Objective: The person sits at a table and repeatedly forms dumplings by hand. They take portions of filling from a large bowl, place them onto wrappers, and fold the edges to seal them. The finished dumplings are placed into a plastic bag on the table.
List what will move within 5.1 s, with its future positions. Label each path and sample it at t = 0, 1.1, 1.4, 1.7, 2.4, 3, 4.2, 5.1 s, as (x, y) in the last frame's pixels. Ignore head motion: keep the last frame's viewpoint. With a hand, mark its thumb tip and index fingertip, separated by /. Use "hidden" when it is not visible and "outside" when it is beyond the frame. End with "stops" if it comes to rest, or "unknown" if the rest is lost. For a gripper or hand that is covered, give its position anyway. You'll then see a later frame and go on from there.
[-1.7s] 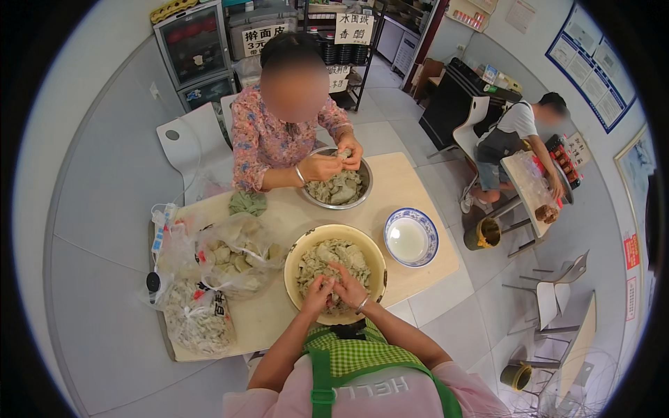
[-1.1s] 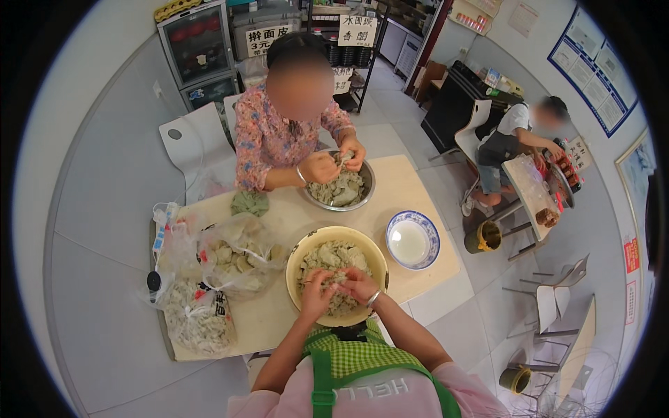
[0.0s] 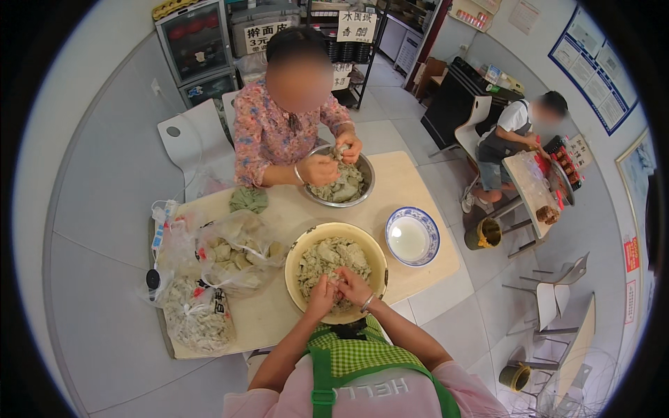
pale green dough piece: hidden hidden (326, 252) (329, 254) (336, 272) (332, 269) (330, 278) (337, 272)
left hand: (333, 281)/(331, 287) (335, 294)/(340, 282) (344, 293)/(338, 285) (330, 274)/(318, 262) (332, 270)/(331, 270) (331, 269)/(327, 265) (318, 264)/(335, 265) (328, 277)/(327, 264)
right hand: (338, 280)/(335, 273) (348, 270)/(350, 264) (326, 259)/(326, 245) (332, 261)/(332, 244) (337, 273)/(340, 267) (338, 267)/(338, 272) (330, 288)/(327, 269) (340, 265)/(335, 270)

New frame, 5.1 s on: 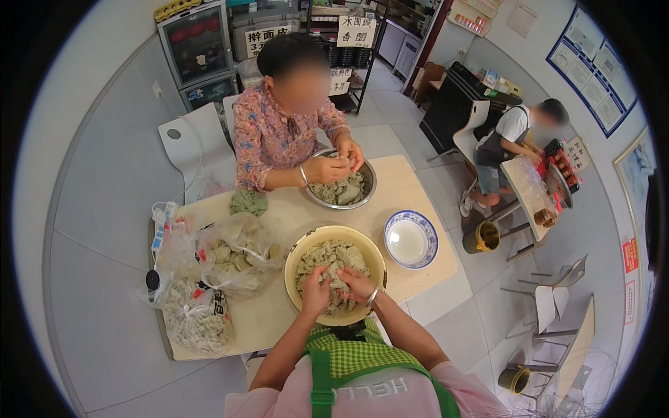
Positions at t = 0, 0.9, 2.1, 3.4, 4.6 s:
left hand: (326, 279)/(326, 267) (338, 282)/(335, 292) (332, 277)/(331, 282) (323, 269)/(322, 266) (327, 271)/(324, 287)
right hand: (339, 267)/(334, 273) (352, 264)/(350, 266) (336, 280)/(335, 274) (334, 274)/(333, 285) (342, 269)/(341, 279)

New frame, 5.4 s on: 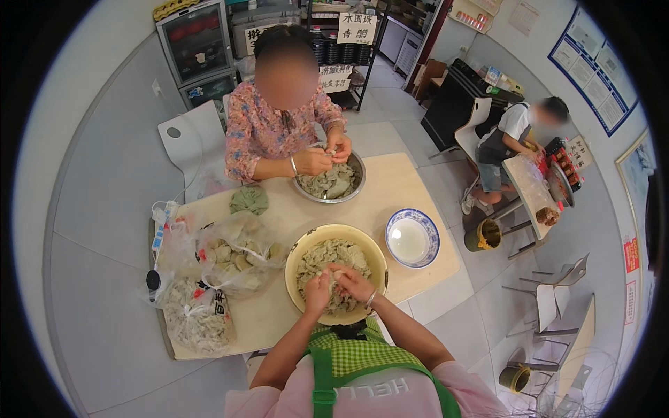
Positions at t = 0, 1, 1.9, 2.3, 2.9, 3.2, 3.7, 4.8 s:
flat round pale dough piece: hidden hidden hidden hidden hidden hidden (349, 260) (336, 273)
left hand: (327, 271)/(326, 287) (333, 272)/(330, 279) (347, 280)/(339, 282) (326, 271)/(323, 270) (321, 272)/(310, 254) (338, 291)/(336, 283) (335, 270)/(329, 257) (326, 269)/(328, 263)
right hand: (337, 273)/(330, 270) (345, 271)/(344, 264) (343, 267)/(343, 275) (332, 280)/(336, 267) (348, 256)/(347, 241) (347, 258)/(346, 244) (352, 257)/(352, 250) (351, 274)/(346, 261)

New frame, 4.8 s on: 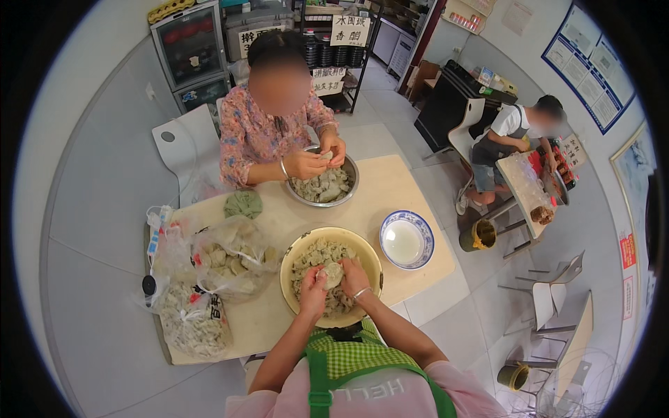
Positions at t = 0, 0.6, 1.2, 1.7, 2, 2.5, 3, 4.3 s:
right hand: (346, 276)/(341, 263) (335, 263)/(336, 248) (331, 270)/(329, 272) (330, 277)/(327, 272) (330, 283)/(328, 276) (338, 271)/(335, 267) (329, 282)/(327, 272) (340, 271)/(339, 265)

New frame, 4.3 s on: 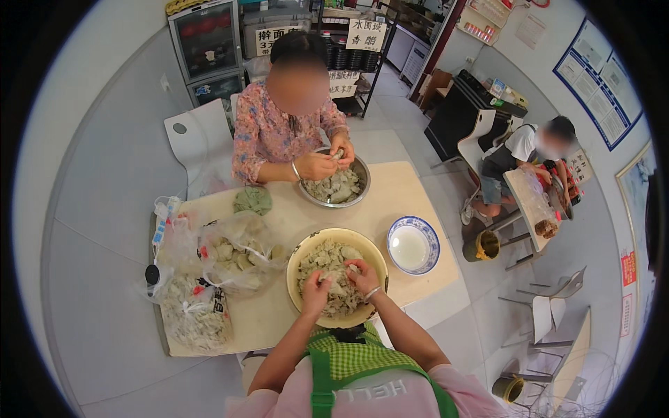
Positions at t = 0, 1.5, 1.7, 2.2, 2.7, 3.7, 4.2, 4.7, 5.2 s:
right hand: (345, 273)/(344, 267) (339, 279)/(339, 278) (347, 274)/(348, 270) (335, 290)/(339, 282) (339, 276)/(337, 271) (343, 278)/(344, 268) (337, 281)/(334, 274) (344, 283)/(339, 276) (337, 282)/(334, 276)

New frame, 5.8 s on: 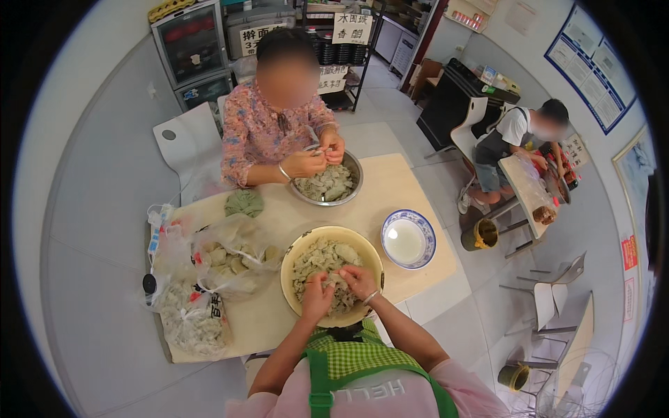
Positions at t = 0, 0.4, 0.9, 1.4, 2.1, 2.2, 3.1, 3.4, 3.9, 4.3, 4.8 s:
left hand: (331, 283)/(330, 279) (334, 282)/(329, 272) (326, 278)/(324, 277) (331, 277)/(331, 289) (327, 279)/(329, 287) (327, 279)/(328, 287) (335, 283)/(330, 285) (312, 269)/(311, 278) (322, 269)/(318, 266) (328, 266)/(323, 267) (321, 292)/(317, 273)
right hand: (341, 276)/(339, 271) (335, 282)/(335, 270) (331, 282)/(332, 276) (340, 271)/(334, 269) (331, 281)/(330, 276) (331, 281)/(330, 276) (342, 272)/(343, 268) (331, 267)/(327, 261) (339, 270)/(342, 272) (332, 272)/(332, 271) (337, 294)/(328, 281)

